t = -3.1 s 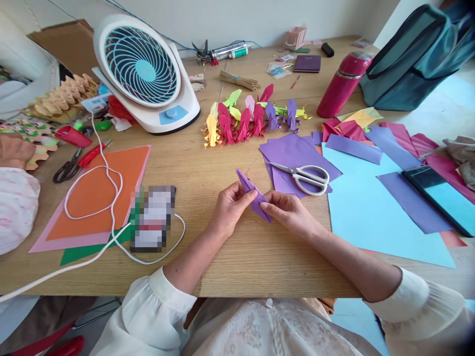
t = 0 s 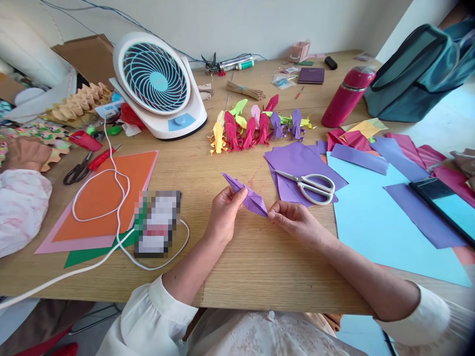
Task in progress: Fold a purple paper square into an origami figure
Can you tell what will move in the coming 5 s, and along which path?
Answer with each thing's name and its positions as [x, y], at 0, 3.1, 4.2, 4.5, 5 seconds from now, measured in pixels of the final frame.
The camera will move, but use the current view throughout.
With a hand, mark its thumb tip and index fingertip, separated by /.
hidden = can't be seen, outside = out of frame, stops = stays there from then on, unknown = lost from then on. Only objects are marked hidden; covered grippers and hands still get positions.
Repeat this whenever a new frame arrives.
folded purple origami paper: [249, 197] [252, 216] [266, 222] [265, 224] [265, 229]
right hand: [267, 214]/[271, 221] [243, 217]/[240, 215] [273, 204]/[281, 207] [272, 209]/[278, 210] [273, 217]/[280, 218]

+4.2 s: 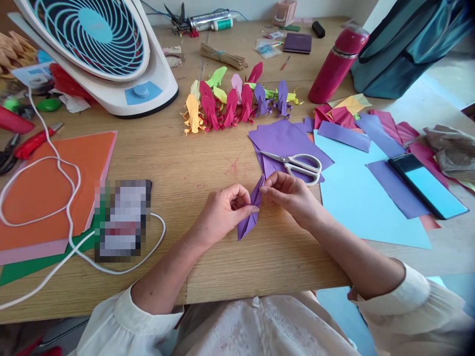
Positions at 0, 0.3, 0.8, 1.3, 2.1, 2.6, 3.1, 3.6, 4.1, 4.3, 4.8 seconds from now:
folded purple origami paper: [252, 209] [251, 211] [251, 216] [253, 213] [250, 198] [246, 193] [255, 223] [256, 228] [255, 225] [252, 227] [249, 227]
left hand: [259, 208]/[247, 208] [260, 209]/[249, 207] [261, 214]/[251, 213] [260, 211]/[248, 208] [259, 201]/[250, 202] [252, 196]/[249, 199] [258, 226]/[258, 219] [257, 230]/[256, 232] [255, 224]/[257, 224] [239, 237]/[251, 236] [238, 251]/[245, 240]
right hand: [258, 189]/[267, 191] [258, 195]/[264, 195] [259, 203]/[266, 203] [258, 199]/[263, 198] [252, 197]/[259, 203] [253, 203]/[264, 211] [275, 224]/[263, 225] [268, 226]/[266, 230] [269, 229]/[261, 232] [271, 231]/[264, 236] [272, 235]/[262, 239]

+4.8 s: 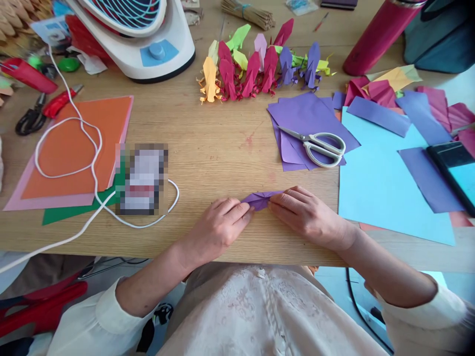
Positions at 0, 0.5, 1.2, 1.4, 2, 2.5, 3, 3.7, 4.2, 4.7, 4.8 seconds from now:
left hand: [246, 221]/[253, 212] [248, 226]/[259, 210] [256, 213]/[256, 212] [258, 213]/[258, 211] [258, 209]/[259, 209] [247, 209]/[249, 210] [243, 208]/[243, 207] [252, 204]/[251, 208] [244, 204]/[244, 207] [238, 204]/[239, 206] [237, 203]/[239, 205]
right hand: [281, 209]/[270, 213] [276, 211]/[263, 205] [279, 207]/[271, 211] [278, 205]/[269, 209] [279, 207]/[269, 209] [271, 206]/[270, 214] [271, 206]/[271, 214] [268, 204]/[268, 212] [263, 203]/[266, 210] stops

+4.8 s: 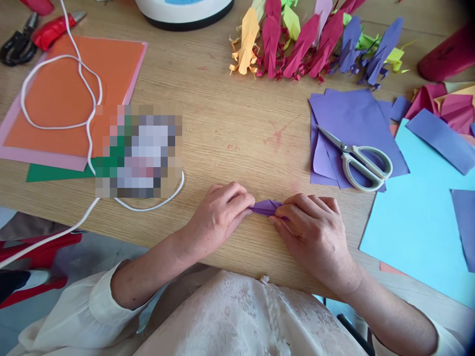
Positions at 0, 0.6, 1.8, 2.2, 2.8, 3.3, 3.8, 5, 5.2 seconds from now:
left hand: [250, 208]/[251, 211] [251, 210]/[253, 213] [251, 207]/[251, 212] [246, 206]/[248, 212] [242, 206]/[247, 210] [242, 227]/[262, 211] [242, 228]/[264, 213] [256, 234]/[271, 224] [256, 236]/[273, 225]
right hand: [276, 213]/[280, 221] [276, 213]/[279, 220] [275, 212]/[279, 219] [274, 212]/[278, 217] [276, 212]/[278, 217] [276, 212]/[278, 216] [276, 211]/[278, 216] [291, 212]/[282, 213] [291, 211]/[282, 213]

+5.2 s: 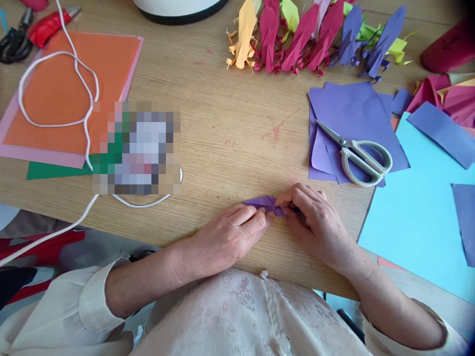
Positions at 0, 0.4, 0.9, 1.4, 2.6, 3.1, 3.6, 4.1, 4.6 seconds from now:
left hand: [253, 232]/[271, 220] [255, 229]/[268, 219] [254, 233]/[271, 215] [261, 240]/[268, 216] [245, 237]/[255, 215] [238, 232]/[251, 215] [234, 232]/[250, 217] [239, 221]/[253, 204] [244, 225]/[256, 207]
right hand: [289, 207]/[279, 208] [288, 208]/[279, 210] [288, 217]/[269, 211] [287, 221]/[265, 213] [287, 220]/[269, 214] [288, 220]/[269, 213] [287, 224]/[267, 214] [288, 224]/[268, 215] [298, 231]/[274, 220]

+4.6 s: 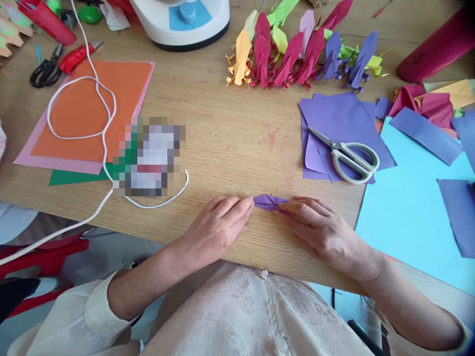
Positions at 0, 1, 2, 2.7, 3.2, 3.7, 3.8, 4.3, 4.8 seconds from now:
folded purple origami paper: [269, 202] [269, 200] [301, 199] [283, 210] [282, 204] [277, 202] [277, 202] [274, 207] [278, 207]
left hand: [245, 222]/[256, 206] [262, 205]/[260, 198] [301, 199]/[299, 192] [276, 200]/[275, 206] [277, 204]/[273, 205] [269, 209]/[267, 210] [269, 211]/[267, 211] [267, 216]/[274, 209] [266, 216]/[273, 215]
right hand: [295, 226]/[273, 216] [289, 222]/[272, 215] [300, 210]/[303, 210] [305, 222]/[296, 222] [293, 216]/[284, 214] [291, 211]/[283, 215] [291, 210]/[283, 216] [292, 218]/[276, 212] [296, 217]/[281, 216]

